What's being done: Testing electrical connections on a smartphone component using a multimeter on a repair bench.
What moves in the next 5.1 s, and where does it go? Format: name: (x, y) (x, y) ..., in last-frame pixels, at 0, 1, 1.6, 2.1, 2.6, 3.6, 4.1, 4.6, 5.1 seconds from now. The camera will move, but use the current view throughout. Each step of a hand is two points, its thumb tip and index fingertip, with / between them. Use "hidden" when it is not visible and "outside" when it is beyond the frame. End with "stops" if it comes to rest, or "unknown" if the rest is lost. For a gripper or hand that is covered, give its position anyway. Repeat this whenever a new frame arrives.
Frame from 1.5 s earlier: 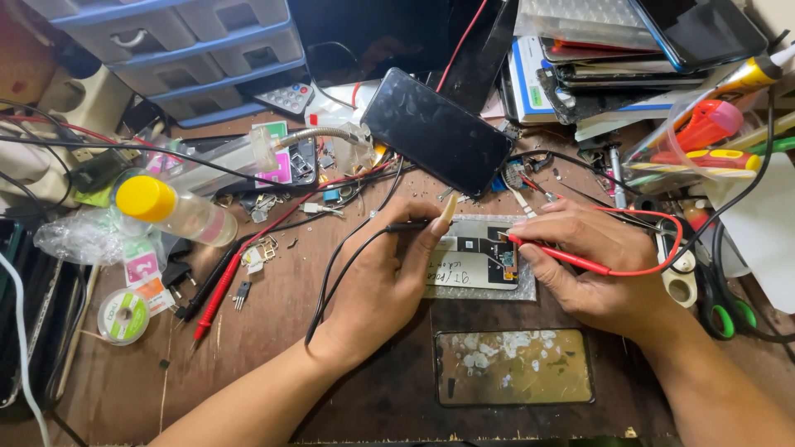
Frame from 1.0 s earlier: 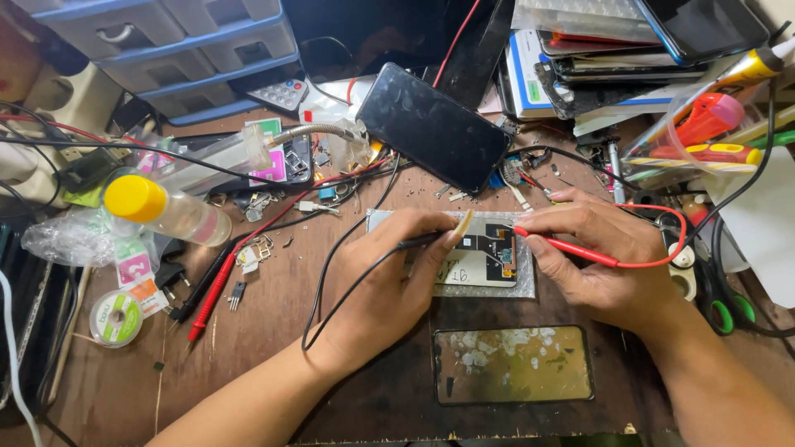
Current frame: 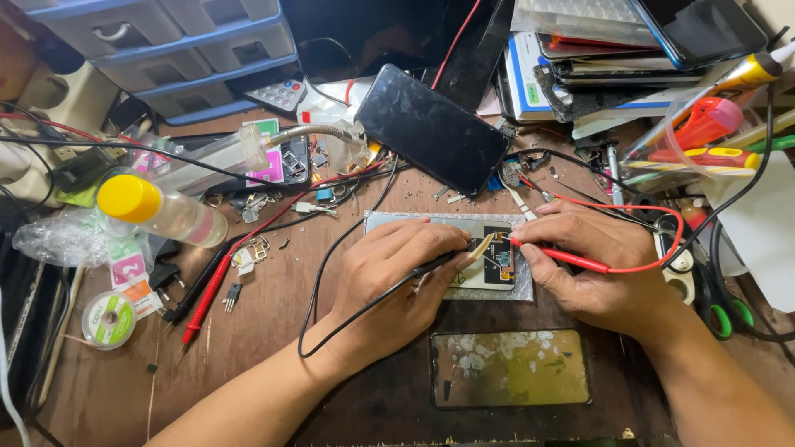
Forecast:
black multimeter probe: (441, 260) hidden (458, 249) (467, 248) stops
left hand: (470, 254)/(461, 250) (519, 340)/(546, 328) (488, 242)/(487, 240) (484, 243)/(484, 246) stops

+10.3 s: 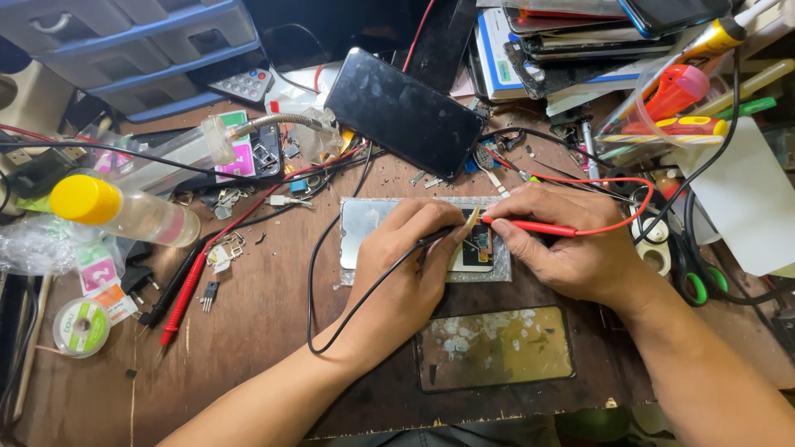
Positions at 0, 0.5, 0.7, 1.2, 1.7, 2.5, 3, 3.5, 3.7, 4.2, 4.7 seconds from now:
red multimeter probe: (532, 226) (531, 225) (531, 225) (534, 227) (531, 228) (535, 227) (548, 231) (515, 232) (512, 233) (511, 233) (526, 230)
black multimeter probe: (442, 233) (442, 233) (441, 233) (441, 233) (439, 234) (414, 235) (358, 202) (354, 194) (350, 192) (335, 190) (329, 190)
left hand: (459, 228)/(463, 227) (456, 227)/(460, 226) (457, 227)/(461, 226) (458, 227)/(461, 227) (458, 229)/(461, 229) (449, 225)/(452, 218) (381, 193)/(384, 190) (375, 184)/(375, 192) (371, 181)/(371, 191) (353, 177)/(358, 182) (350, 178)/(352, 182)
right hand: (498, 224)/(491, 215) (497, 225)/(493, 214) (496, 224)/(491, 213) (499, 225)/(492, 214) (497, 225)/(489, 216) (502, 224)/(494, 213) (506, 227)/(487, 202) (467, 286)/(465, 206) (466, 289)/(462, 205) (463, 290)/(464, 203) (470, 282)/(471, 201)

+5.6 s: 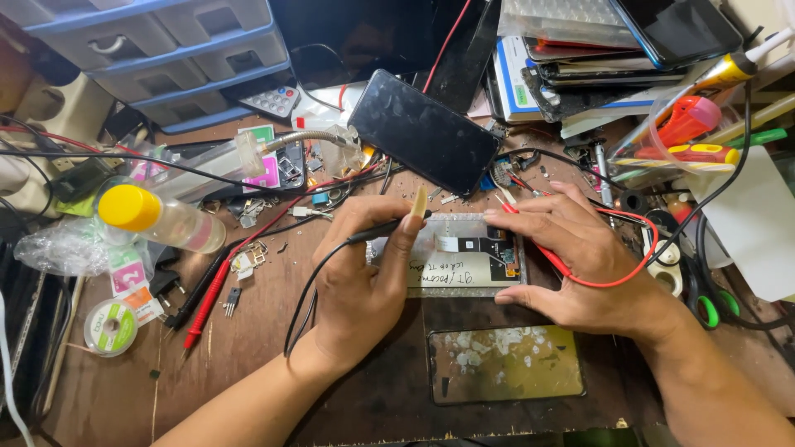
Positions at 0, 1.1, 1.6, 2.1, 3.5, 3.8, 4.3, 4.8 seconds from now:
red multimeter probe: (540, 246) (545, 261) (535, 259) (530, 257) (528, 226) (524, 230) stops
black multimeter probe: (384, 228) (443, 255) (441, 260) stops
left hand: (409, 218)/(407, 213) (460, 247)/(462, 243) (462, 250)/(460, 249) stops
right hand: (495, 302)/(491, 216) (513, 258)/(495, 241) (508, 260)/(487, 243) (503, 259)/(486, 244) (493, 227)/(492, 234) (488, 235)/(491, 238) stops

